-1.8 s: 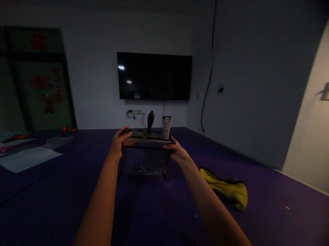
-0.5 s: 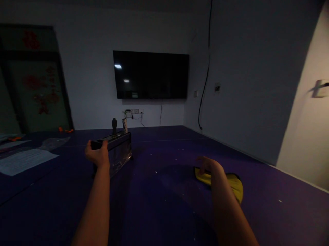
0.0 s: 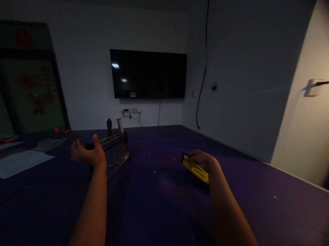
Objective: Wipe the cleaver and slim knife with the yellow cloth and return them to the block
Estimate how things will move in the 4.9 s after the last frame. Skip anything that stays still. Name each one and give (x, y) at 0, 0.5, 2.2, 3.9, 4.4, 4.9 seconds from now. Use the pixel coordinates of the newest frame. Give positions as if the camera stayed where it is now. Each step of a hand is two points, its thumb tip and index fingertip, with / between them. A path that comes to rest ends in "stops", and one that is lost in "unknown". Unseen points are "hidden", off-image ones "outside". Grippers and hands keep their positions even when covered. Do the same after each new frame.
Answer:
yellow cloth: (198, 171) (162, 165) (169, 188) (201, 196) (193, 196) (188, 178)
steel cleaver: (120, 127) (120, 127) (120, 127) (171, 174) (176, 170) (158, 172)
left hand: (97, 136)/(80, 138) (146, 136)/(142, 127) (135, 146)/(134, 144) (170, 211)/(178, 211) (177, 190)/(173, 189) (171, 187)/(166, 189)
right hand: (185, 160)/(187, 161) (160, 139)/(162, 140) (172, 160)/(165, 169) (176, 164)/(168, 170) (179, 163)/(178, 167) (186, 159)/(186, 159)

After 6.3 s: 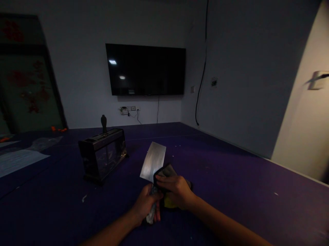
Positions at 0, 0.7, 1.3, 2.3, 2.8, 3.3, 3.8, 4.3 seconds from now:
right hand: (170, 191)/(155, 185) (172, 192)/(153, 181) (174, 178)/(160, 168) (174, 175)/(164, 161) (173, 176)/(163, 162) (175, 180)/(161, 168) (169, 187)/(158, 176) (167, 181)/(158, 170)

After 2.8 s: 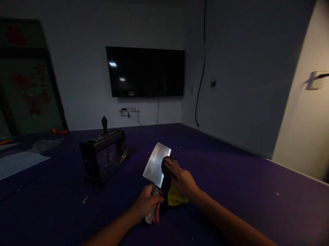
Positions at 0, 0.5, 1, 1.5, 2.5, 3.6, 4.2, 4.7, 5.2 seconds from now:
yellow cloth: (174, 188) (173, 188) (173, 189) (173, 190) (174, 194) (175, 196) (178, 187) (181, 183) (178, 190)
left hand: (165, 197)/(162, 193) (163, 197)/(161, 192) (161, 197)/(160, 192) (161, 195)/(160, 191) (162, 197)/(161, 192) (163, 198)/(161, 193) (163, 202)/(162, 195) stops
right hand: (173, 178)/(163, 163) (175, 181)/(161, 169) (169, 188)/(158, 177) (167, 182)/(158, 171) (173, 185)/(159, 171) (170, 179)/(158, 175) (177, 169)/(167, 164) (180, 165)/(173, 158) (173, 172)/(165, 167)

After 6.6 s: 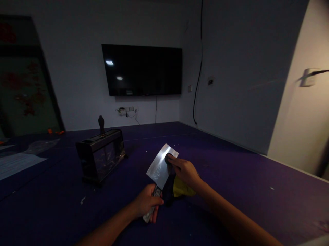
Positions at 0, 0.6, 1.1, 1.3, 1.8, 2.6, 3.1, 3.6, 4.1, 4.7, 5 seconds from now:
yellow cloth: (179, 185) (183, 180) (179, 191) (179, 192) (178, 200) (180, 190) (180, 196) (178, 199) (180, 190) (179, 200) (179, 200)
steel cleaver: (160, 175) (161, 175) (160, 174) (159, 173) (160, 169) (162, 175) (164, 170) (166, 168) (164, 173) (167, 167) (167, 168)
right hand: (175, 166)/(166, 160) (180, 161)/(172, 155) (170, 173)/(160, 168) (168, 175)/(158, 170) (164, 186)/(152, 181) (171, 169)/(162, 165) (166, 178)/(156, 173) (164, 183)/(154, 179) (170, 170)/(161, 165) (164, 183)/(153, 178) (164, 182)/(153, 177)

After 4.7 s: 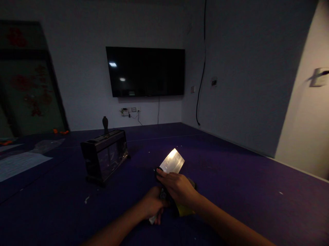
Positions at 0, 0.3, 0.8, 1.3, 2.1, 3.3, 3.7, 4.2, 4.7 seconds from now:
yellow cloth: (182, 202) (182, 202) (185, 191) (188, 187) (184, 197) (190, 183) (191, 184) (187, 190) (190, 185)
steel cleaver: (170, 169) (170, 169) (166, 176) (168, 176) (172, 169) (169, 177) stops
right hand: (166, 184)/(155, 179) (167, 184)/(155, 179) (175, 170)/(166, 164) (180, 164)/(172, 158) (170, 177)/(160, 172) (184, 160)/(177, 153) (184, 160)/(178, 153) (176, 170)/(167, 163) (183, 162)/(176, 155)

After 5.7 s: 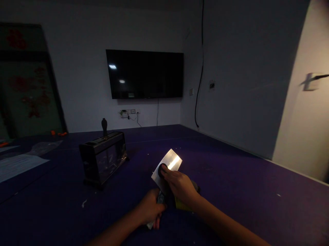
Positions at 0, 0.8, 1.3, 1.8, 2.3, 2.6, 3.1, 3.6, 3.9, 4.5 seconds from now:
steel cleaver: (164, 174) (163, 172) (167, 171) (155, 173) (157, 176) (162, 174) (160, 177) (157, 177) (159, 178) (163, 180)
left hand: (165, 208)/(166, 201) (167, 205)/(167, 202) (167, 208)/(168, 201) (166, 199)/(162, 199) (165, 202)/(162, 199) (166, 207)/(163, 202) (166, 206)/(164, 201) (165, 201)/(163, 199) (165, 204)/(163, 202) (167, 211)/(165, 208)
right hand: (169, 180)/(159, 173) (163, 191)/(153, 184) (164, 188)/(154, 181) (167, 190)/(155, 186) (171, 184)/(160, 179) (166, 186)/(156, 179) (169, 179)/(159, 172) (173, 179)/(163, 173) (173, 178)/(164, 171) (173, 173)/(164, 166)

